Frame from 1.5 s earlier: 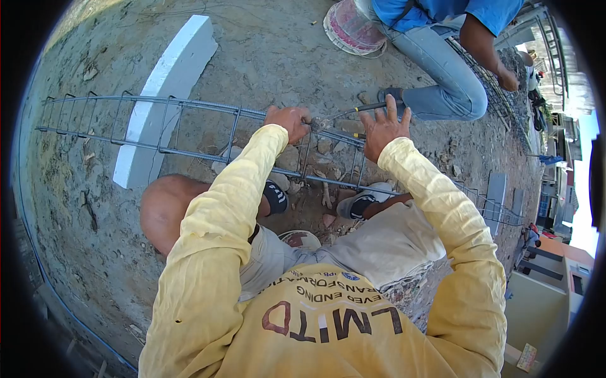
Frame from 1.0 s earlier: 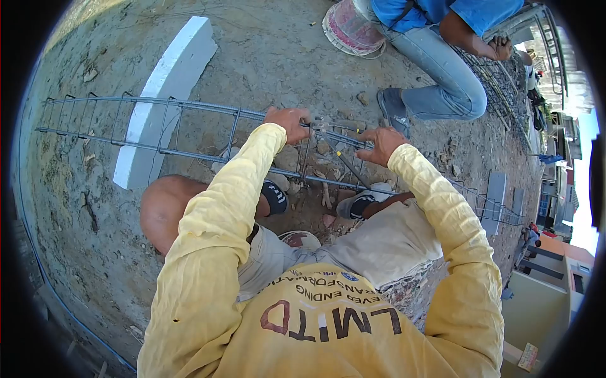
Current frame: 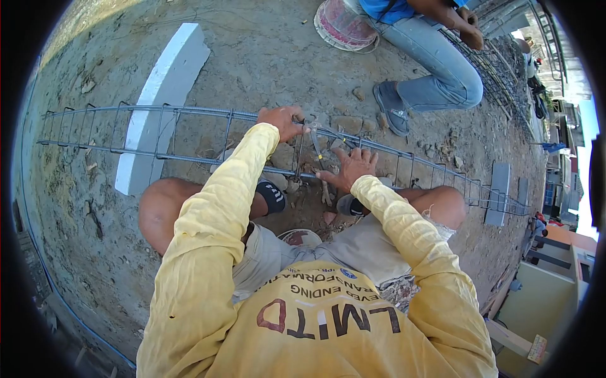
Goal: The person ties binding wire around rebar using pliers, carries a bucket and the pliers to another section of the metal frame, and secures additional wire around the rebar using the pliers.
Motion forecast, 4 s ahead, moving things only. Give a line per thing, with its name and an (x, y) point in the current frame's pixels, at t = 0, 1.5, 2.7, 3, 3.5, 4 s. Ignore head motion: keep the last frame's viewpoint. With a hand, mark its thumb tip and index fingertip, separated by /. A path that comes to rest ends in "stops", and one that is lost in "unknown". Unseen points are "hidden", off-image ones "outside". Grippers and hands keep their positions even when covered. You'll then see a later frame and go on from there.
metal pliers with yellow-banded handles: (328, 147) (332, 107) (333, 129) (334, 130) (337, 121) (335, 122)
right hand: (321, 176)/(340, 149) (359, 125)/(349, 119) (350, 155)/(361, 146) (354, 139)/(359, 124) (345, 125)/(363, 124) (351, 136)/(361, 115)

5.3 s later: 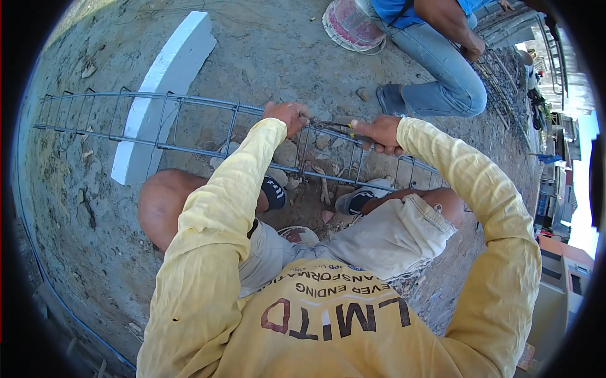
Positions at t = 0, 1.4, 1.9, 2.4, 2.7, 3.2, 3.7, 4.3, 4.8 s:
metal pliers with yellow-banded handles: (347, 131) (349, 141) (348, 127) (348, 136) (346, 138) (347, 137) (347, 168) (376, 163) (368, 178)
left hand: (305, 122)/(306, 121) (306, 123)/(305, 120) (306, 122)/(306, 119) (306, 121)/(306, 120) (305, 122)/(306, 120) (306, 121)/(306, 119) (309, 118)/(307, 113) (139, 64)/(134, 61) (160, 146)/(153, 140)
right hand: (355, 128)/(373, 147) (353, 158)/(367, 163) (362, 145)/(373, 127) (354, 136)/(367, 150) (350, 156)/(363, 162) (350, 149)/(362, 156) (354, 195)/(367, 186) (379, 194)/(390, 187) (374, 207)/(380, 198)

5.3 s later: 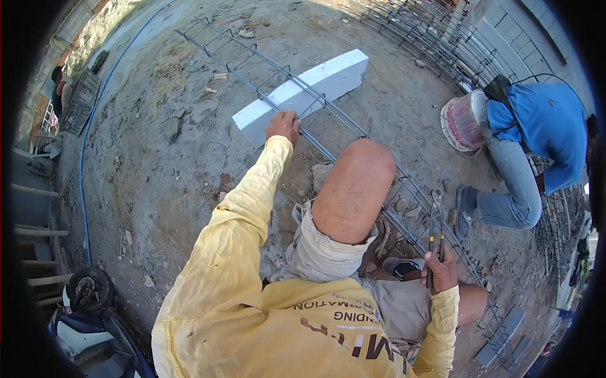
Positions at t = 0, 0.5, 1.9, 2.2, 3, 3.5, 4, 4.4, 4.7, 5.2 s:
metal pliers with yellow-banded handles: (437, 232) (467, 238) (439, 181) (434, 167) (376, 51) (365, 45) (372, 53) (413, 86) (434, 139) (449, 175)
thin binding wire pieces: (297, 115) (382, 89) (379, 60) (373, 52) (364, 44) (366, 43) (364, 43) (365, 47) (374, 58) (374, 77)
left hand: (298, 122)/(295, 119) (375, 97)/(370, 96) (373, 60)/(371, 59) (368, 55)/(362, 53) (365, 43)/(361, 45) (364, 41)/(362, 43) (363, 41)/(360, 43) (364, 47)/(361, 46) (363, 58)/(362, 59) (371, 78)/(369, 74)
right hand: (429, 252)/(434, 254) (447, 260)/(455, 261) (428, 191)/(436, 194) (426, 176)/(434, 177) (376, 55)/(380, 53) (364, 49)/(369, 46) (374, 55)/(376, 56) (416, 92)/(419, 89) (441, 145)/(440, 142) (456, 183)/(457, 178)

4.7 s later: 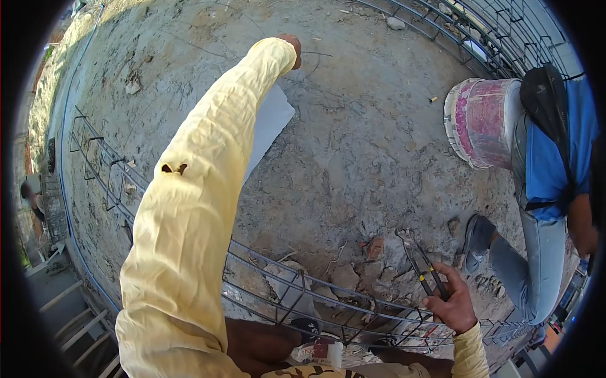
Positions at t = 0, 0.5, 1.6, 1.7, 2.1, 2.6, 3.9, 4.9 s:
metal pliers with yellow-banded handles: (424, 269) (434, 320) outside outside outside outside outside hidden
small white bucket: (320, 352) (320, 352) (320, 352) (320, 352) (320, 352) (320, 352) (317, 371) outside
thin binding wire pieces: (305, 53) (314, 91) (199, 272) outside outside outside hidden hidden
left hand: (284, 64)/(285, 61) (308, 97)/(305, 88) (149, 315)/(148, 279) outside outside outside outside/(335, 375) unknown
right hand: (426, 304)/(436, 268) (429, 353)/(445, 322) outside outside outside outside outside unknown

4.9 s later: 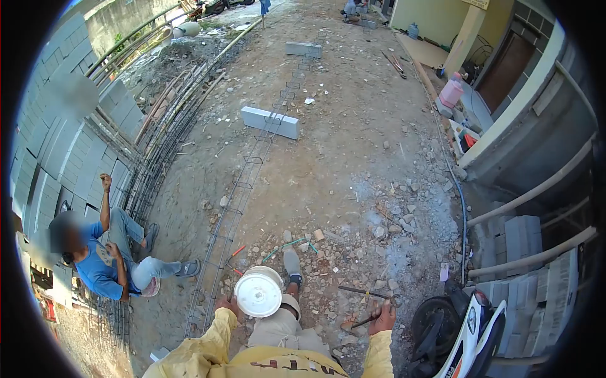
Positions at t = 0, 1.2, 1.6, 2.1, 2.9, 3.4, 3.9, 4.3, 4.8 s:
metal pliers with yellow-banded handles: (365, 320) (400, 168) (400, 115) (389, 93) (376, 69) (377, 62) (366, 47) (366, 45) (393, 54)
small white bucket: (259, 292) (271, 151) (298, 120) (315, 82) (317, 59) (314, 57) (319, 48) (319, 56) (328, 48)
left hand: (236, 299)/(232, 301) (255, 158)/(250, 168) (284, 127)/(279, 136) (305, 87)/(301, 93) (314, 67)/(313, 72) (309, 64)/(308, 67) (317, 57)/(314, 61) (323, 67)/(320, 69) (322, 51)/(322, 54)
right hand: (387, 302)/(384, 302) (395, 169)/(397, 172) (395, 112)/(396, 114) (393, 130)/(396, 131) (372, 69)/(373, 70) (375, 62)/(376, 64) (362, 47)/(363, 48) (364, 45)/(365, 47) (391, 54)/(392, 54)

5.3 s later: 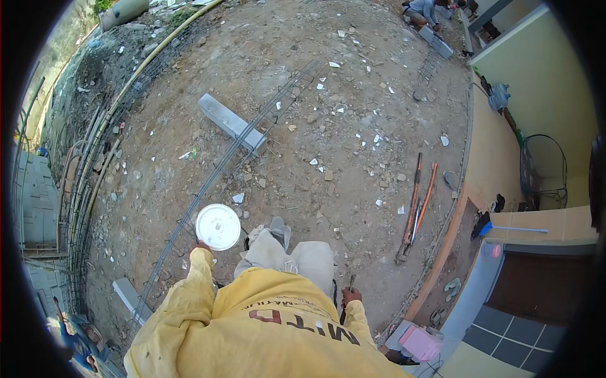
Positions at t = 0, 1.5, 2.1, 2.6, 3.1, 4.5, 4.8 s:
metal pliers with yellow-banded handles: (349, 291) (382, 72) (303, 59) (296, 73) (300, 63) (310, 65) (311, 64)
small white bucket: (219, 227) (292, 100) (310, 108) (319, 112) (319, 112) hidden hidden
thin binding wire pieces: hidden hidden hidden hidden hidden (281, 159) (282, 142)
left hand: (201, 242)/(196, 247) (296, 170)/(294, 171) (325, 162)/(323, 165) (320, 159)/(319, 162) (309, 160)/(307, 164) (284, 154)/(283, 158) (288, 143)/(288, 145)
right hand: (343, 289)/(343, 290) (379, 75)/(383, 76) (306, 61)/(305, 61) (298, 75)/(297, 75) (301, 65)/(299, 64) (314, 68)/(310, 64) (312, 69)/(309, 67)

